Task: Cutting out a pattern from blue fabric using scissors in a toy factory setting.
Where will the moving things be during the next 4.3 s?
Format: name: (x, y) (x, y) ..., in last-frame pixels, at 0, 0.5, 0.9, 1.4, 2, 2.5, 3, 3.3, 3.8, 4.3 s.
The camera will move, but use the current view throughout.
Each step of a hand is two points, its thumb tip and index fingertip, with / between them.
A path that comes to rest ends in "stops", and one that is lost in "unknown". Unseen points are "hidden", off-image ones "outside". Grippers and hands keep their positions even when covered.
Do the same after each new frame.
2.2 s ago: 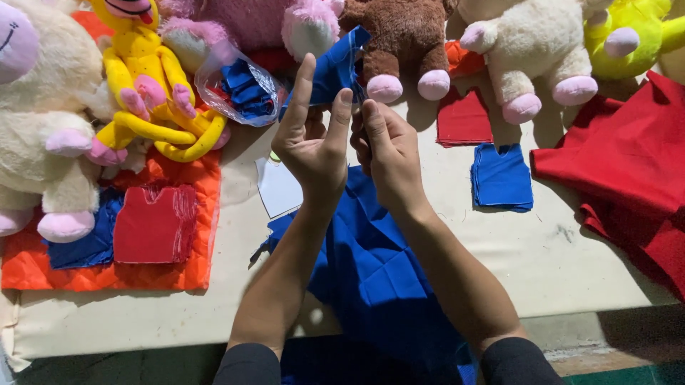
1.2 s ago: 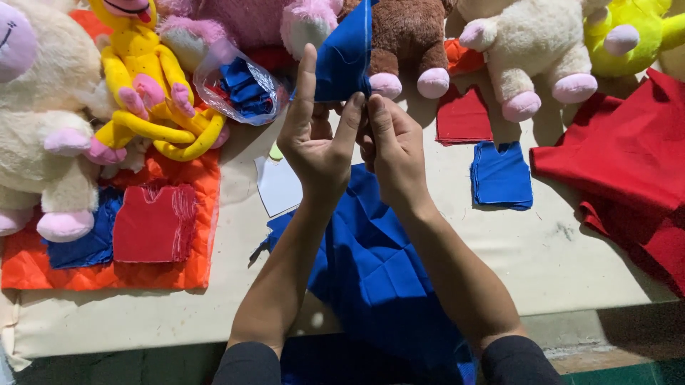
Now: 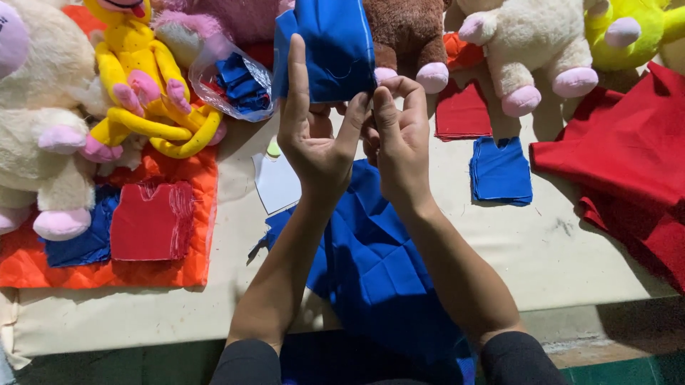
small blue fabric piece: (330, 51) (336, 53) (345, 53) (355, 55) (364, 58) (371, 60) (376, 60) (353, 55) (377, 65) (377, 149)
thread snip scissors: (372, 98) (381, 97) (390, 94) (400, 92) (410, 89) (416, 89) (418, 92) (404, 89) (435, 76) (412, 124)
left hand: (363, 97)/(293, 49) (371, 102)/(303, 50) (377, 104)/(311, 54) (384, 112)/(324, 56) (392, 117)/(337, 62) (399, 120)/(343, 64) (401, 123)/(348, 67) (386, 111)/(317, 57) (407, 128)/(362, 57) (369, 124)/(402, 112)
right hand: (383, 95)/(379, 89) (392, 94)/(385, 85) (400, 89)/(394, 79) (409, 82)/(404, 85) (422, 79)/(409, 79) (429, 75)/(415, 76) (434, 74)/(420, 76) (418, 73)/(401, 85) (400, 91)/(414, 92) (377, 145)/(369, 138)

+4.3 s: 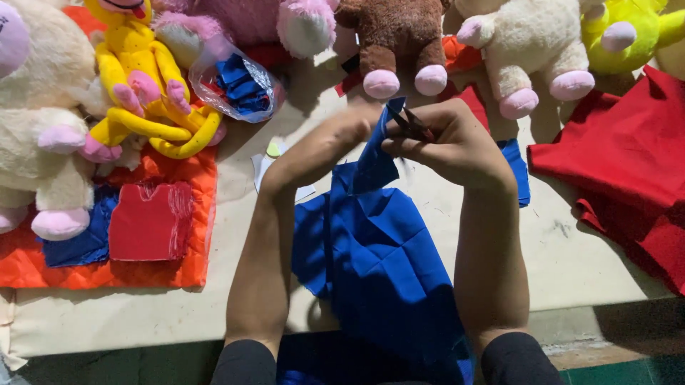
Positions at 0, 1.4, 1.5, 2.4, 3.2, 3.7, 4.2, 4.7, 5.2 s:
small blue fabric piece: (378, 150) (371, 119) (372, 118) (356, 101) (345, 105) (348, 103) (352, 103) stops
thread snip scissors: (413, 125) (428, 98) (427, 97) (397, 115) (390, 107) (388, 101) stops
left hand: (370, 124)/(403, 113) (342, 107)/(375, 97) (343, 110)/(376, 95) (370, 116)/(365, 69) (363, 119)/(352, 67) (365, 116)/(355, 65) (365, 117)/(355, 64) (366, 118)/(356, 64) (369, 121)/(362, 66)
right hand: (378, 145)/(369, 139) (415, 117)/(398, 118) (417, 116)/(401, 118) (405, 98)/(402, 146) (400, 98)/(402, 141) (397, 98)/(391, 132) (397, 97)/(389, 130) (399, 100)/(384, 126) (399, 100)/(392, 133)

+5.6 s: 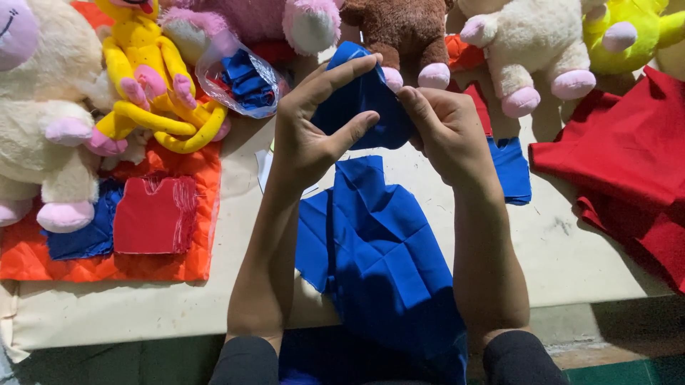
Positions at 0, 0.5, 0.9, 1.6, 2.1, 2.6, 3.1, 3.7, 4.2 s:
small blue fabric piece: (361, 97) (358, 96) (361, 98) (368, 104) (369, 104) (370, 105) (374, 107) (379, 111) (382, 115)
left hand: (375, 115)/(369, 59) (374, 113)/(363, 54) (378, 114)/(369, 58) (384, 121)/(379, 59) (384, 121)/(371, 52) (384, 121)/(373, 54) (388, 125)/(377, 52) (398, 133)/(380, 48) (401, 138)/(383, 50)

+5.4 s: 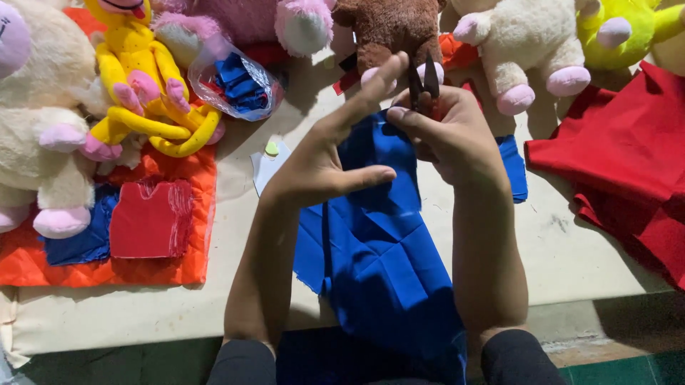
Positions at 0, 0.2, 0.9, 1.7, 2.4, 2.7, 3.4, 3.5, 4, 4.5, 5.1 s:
small blue fabric piece: (380, 158) (370, 123) (368, 80) (348, 87) (361, 95) (348, 88) (355, 80) (352, 76) (339, 73) (313, 62) (321, 65)
thread snip scissors: (423, 88) (446, 68) (427, 98) (434, 81) (432, 71) (429, 73) (434, 74) (437, 72) (427, 72) (368, 102) (371, 94)
left hand: (402, 175)/(396, 64) (373, 130)/(369, 71) (359, 96)/(350, 34) (370, 80)/(372, 39) (355, 87)/(362, 47) (332, 83)/(358, 53) (370, 85)/(367, 58) (362, 90)/(370, 72) (363, 85)/(349, 54) (339, 77)/(307, 38) (346, 81)/(306, 31)
right hand: (392, 114)/(396, 113) (412, 88)/(413, 93) (416, 80)/(414, 106) (399, 86)/(391, 87) (395, 83)/(390, 87) (390, 80)/(387, 82) (395, 86)/(389, 87) (397, 82)/(400, 88) (395, 83)/(389, 83) (380, 98)/(359, 129) (382, 87)/(364, 123)

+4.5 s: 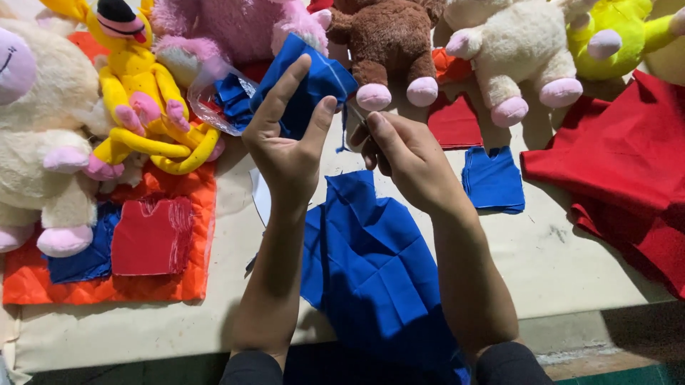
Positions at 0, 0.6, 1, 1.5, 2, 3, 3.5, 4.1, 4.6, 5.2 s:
small blue fabric piece: (306, 86) (314, 88) (319, 91) (320, 92) (312, 85) (328, 94) (326, 87) (327, 85) (333, 83) (335, 83)
thread snip scissors: (361, 122) (363, 115) (364, 115) (364, 116) (361, 113) (362, 115) (365, 116) (369, 120) (375, 121) (375, 118)
left hand: (332, 99)/(299, 63) (339, 102)/(299, 57) (345, 106)/(302, 58) (347, 108)/(302, 57) (337, 99)/(287, 52) (350, 107)/(312, 58) (355, 110)/(293, 53) (365, 113)/(284, 48) (370, 118)/(290, 46) (373, 124)/(293, 48)
right hand: (372, 119)/(353, 147) (373, 108)/(357, 142) (373, 112)/(358, 122) (372, 112)/(360, 122) (369, 115)/(362, 129) (369, 114)/(357, 125) (371, 114)/(361, 128) (374, 113)/(378, 109) (382, 111)/(383, 105) (382, 110)/(387, 110)

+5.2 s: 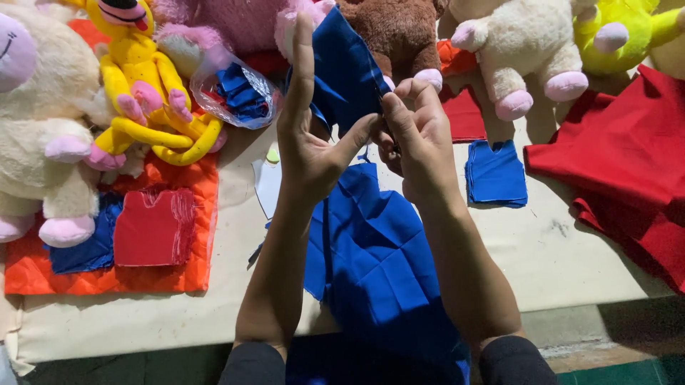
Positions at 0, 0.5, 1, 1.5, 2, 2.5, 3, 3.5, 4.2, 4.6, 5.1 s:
small blue fabric piece: (342, 71) (353, 75) (359, 78) (357, 81) (352, 80) (358, 79) (362, 79) (365, 80) (373, 84) (379, 87) (375, 89)
thread snip scissors: (382, 107) (390, 101) (395, 101) (394, 96) (393, 100) (395, 93) (397, 91) (400, 93) (407, 90) (410, 90) (428, 90)
left hand: (379, 114)/(301, 33) (391, 119)/(319, 35) (396, 125)/(324, 33) (395, 126)/(323, 32) (391, 127)/(312, 31) (396, 127)/(320, 39) (399, 128)/(323, 39) (401, 132)/(331, 43) (409, 139)/(343, 45) (411, 141)/(348, 47) (412, 148)/(344, 42)
right hand: (389, 98)/(394, 99) (397, 94)/(400, 99) (399, 93)/(405, 99) (400, 96)/(405, 101) (404, 93)/(407, 103) (408, 95)/(387, 110) (404, 93)/(397, 124) (411, 94)/(403, 124) (415, 92)/(413, 126) (419, 89)/(415, 125) (441, 73)/(403, 84)

